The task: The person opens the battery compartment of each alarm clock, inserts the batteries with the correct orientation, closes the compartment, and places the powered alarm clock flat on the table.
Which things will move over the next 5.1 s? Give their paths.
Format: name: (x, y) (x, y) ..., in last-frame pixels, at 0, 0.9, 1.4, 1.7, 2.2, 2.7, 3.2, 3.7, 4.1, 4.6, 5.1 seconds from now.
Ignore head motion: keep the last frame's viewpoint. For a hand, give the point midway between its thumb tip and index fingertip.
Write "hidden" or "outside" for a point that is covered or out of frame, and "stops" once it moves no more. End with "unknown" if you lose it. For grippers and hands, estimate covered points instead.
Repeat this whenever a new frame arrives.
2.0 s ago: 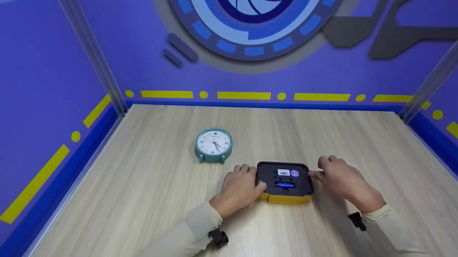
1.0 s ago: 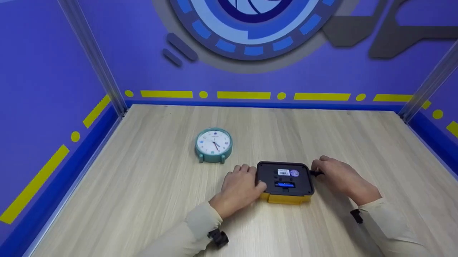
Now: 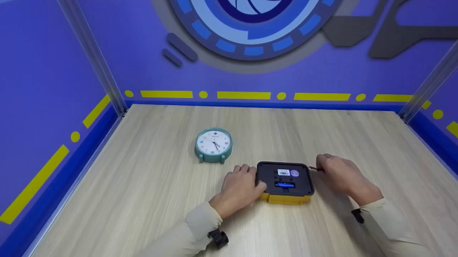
black battery cover: (316, 169) (308, 167) (292, 176) (286, 180) (282, 184) stops
right hand: (322, 173) (316, 171) (301, 181) (295, 185) (291, 186) stops

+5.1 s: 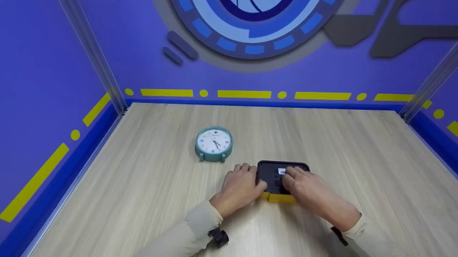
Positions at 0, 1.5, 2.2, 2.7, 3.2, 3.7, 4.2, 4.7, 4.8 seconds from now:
right hand: (290, 187) (301, 179) (301, 179) (302, 178) (309, 176) stops

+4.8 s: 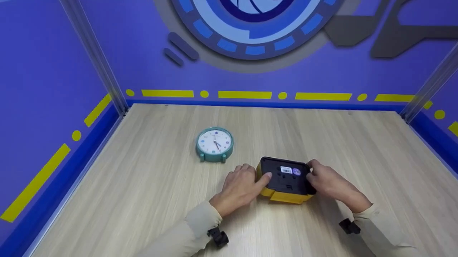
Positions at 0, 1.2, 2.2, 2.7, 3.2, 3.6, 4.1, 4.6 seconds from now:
yellow rectangular alarm clock: (286, 180) (285, 175) (293, 173) (295, 172) (294, 169) (296, 170) (302, 170) (303, 172)
left hand: (264, 180) (267, 170) (278, 167) (283, 175) (284, 178) (285, 180) (283, 185) (281, 192)
right hand: (309, 174) (291, 172) (297, 163) (302, 160) (306, 157) (304, 159) (314, 161) (324, 163)

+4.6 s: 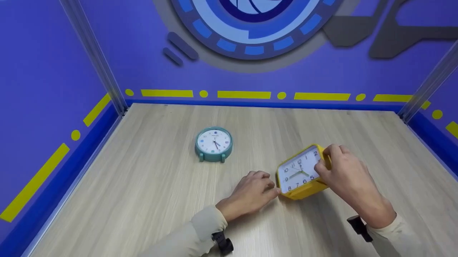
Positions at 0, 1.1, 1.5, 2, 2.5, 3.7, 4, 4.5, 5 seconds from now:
yellow rectangular alarm clock: (302, 171) (293, 174) (293, 175) (293, 178) (292, 181) stops
left hand: (280, 191) (274, 188) (274, 187) (273, 186) (272, 190) (272, 184) (271, 182) stops
right hand: (323, 162) (321, 167) (322, 170) (322, 175) (320, 179) (320, 183) (322, 186) (323, 187) unknown

